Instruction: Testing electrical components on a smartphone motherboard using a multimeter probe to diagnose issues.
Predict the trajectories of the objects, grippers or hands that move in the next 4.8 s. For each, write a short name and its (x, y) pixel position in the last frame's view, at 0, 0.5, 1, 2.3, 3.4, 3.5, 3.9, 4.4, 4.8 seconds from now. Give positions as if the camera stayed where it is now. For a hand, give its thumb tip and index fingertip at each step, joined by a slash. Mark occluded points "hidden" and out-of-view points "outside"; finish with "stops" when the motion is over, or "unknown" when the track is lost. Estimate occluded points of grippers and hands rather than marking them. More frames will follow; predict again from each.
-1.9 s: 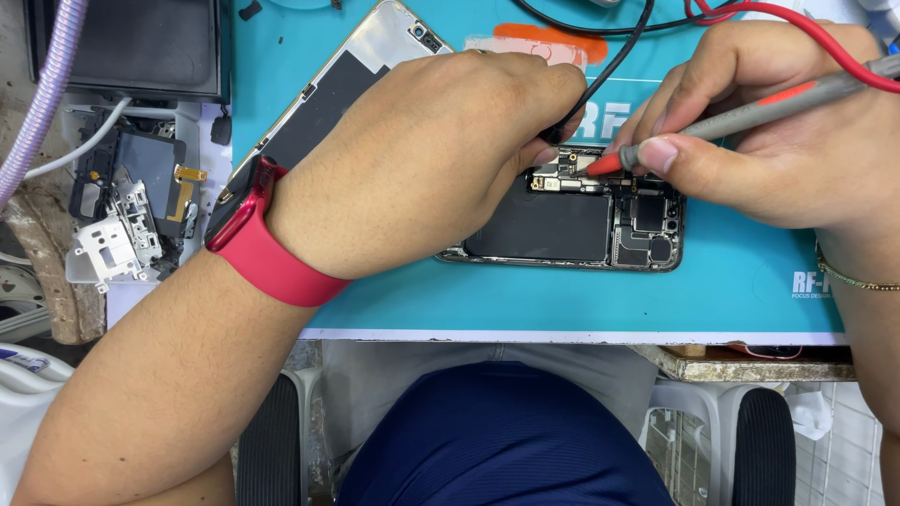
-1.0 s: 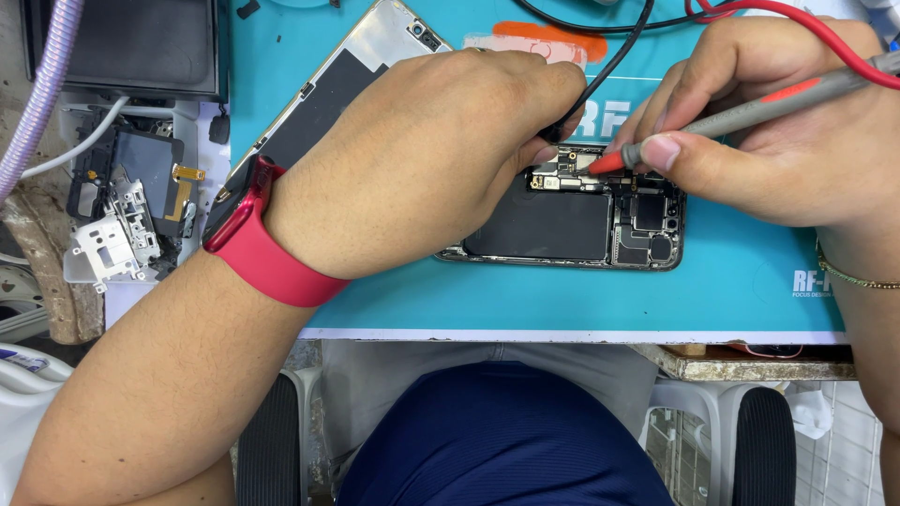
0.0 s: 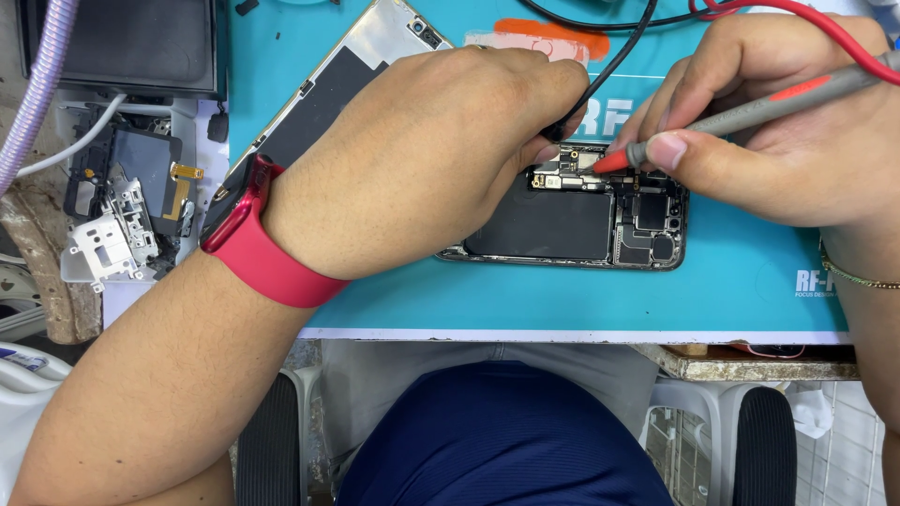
right hand: (643, 136)/(688, 130) (635, 144)/(674, 139) (629, 146)/(667, 141) (631, 150)/(670, 143) (633, 148)/(671, 143) (633, 149)/(671, 143) (634, 151)/(662, 139) (636, 149)/(653, 126) (638, 147)/(653, 127)

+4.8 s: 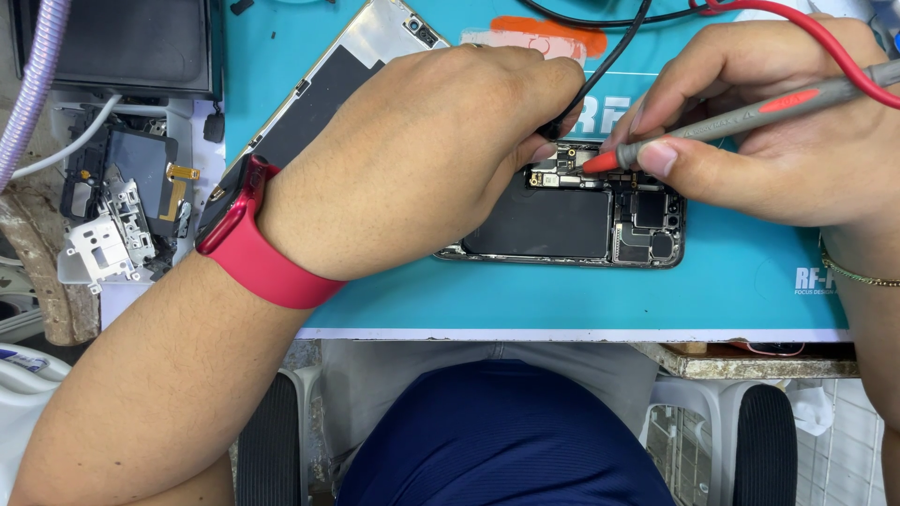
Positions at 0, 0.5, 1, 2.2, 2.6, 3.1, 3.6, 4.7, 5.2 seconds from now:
grey and red multimeter probe: (744, 117) (746, 116) (746, 117) (750, 116) (749, 116) (752, 115) (759, 96) (749, 119) (751, 121)
right hand: (635, 145)/(650, 126) (637, 146)/(648, 126) (636, 144)/(650, 128) (641, 141)/(650, 127) (640, 143)/(649, 128) (650, 140)/(653, 127) (691, 100)/(653, 101) (622, 154)/(648, 155) (621, 158)/(642, 157)

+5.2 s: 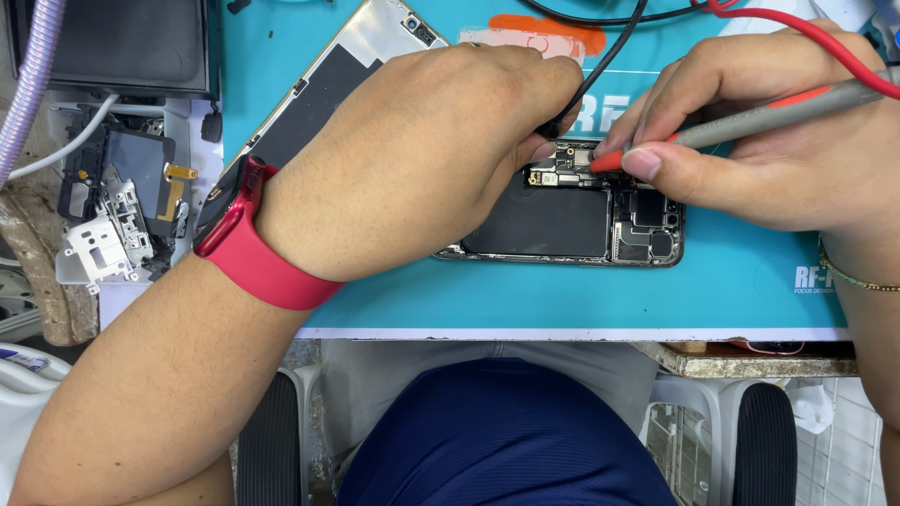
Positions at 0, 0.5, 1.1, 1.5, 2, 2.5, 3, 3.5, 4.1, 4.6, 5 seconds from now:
grey and red multimeter probe: (751, 119) (745, 121) (743, 118) (745, 116) (731, 132) (734, 130) (734, 124) (748, 111) (776, 61) (768, 63) (768, 62)
right hand: (620, 157)/(642, 156) (634, 148)/(638, 147) (633, 141)/(639, 142) (632, 141)/(639, 142) (627, 164)/(621, 149) (624, 159)/(623, 151) (627, 154)/(627, 144) (652, 133)/(650, 127) (695, 46)/(736, 73) (686, 61)/(726, 75) (689, 62)/(729, 75)

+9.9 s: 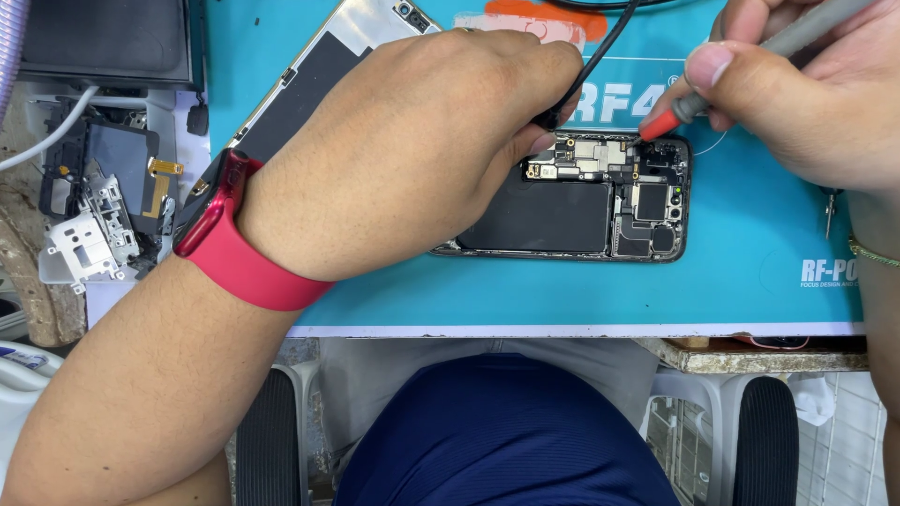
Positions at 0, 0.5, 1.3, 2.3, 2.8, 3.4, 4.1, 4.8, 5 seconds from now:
grey and red multimeter probe: (769, 51) (768, 50) (768, 47) (766, 48) (766, 53) (771, 67) (772, 66) (774, 72) (773, 74)
right hand: (695, 48)/(735, 64) (695, 46)/(737, 66) (698, 45)/(735, 63) (697, 43)/(734, 64) (693, 52)/(736, 67) (694, 61)/(740, 85) (686, 64)/(736, 90) (684, 76)/(732, 101) (684, 81)/(732, 101)

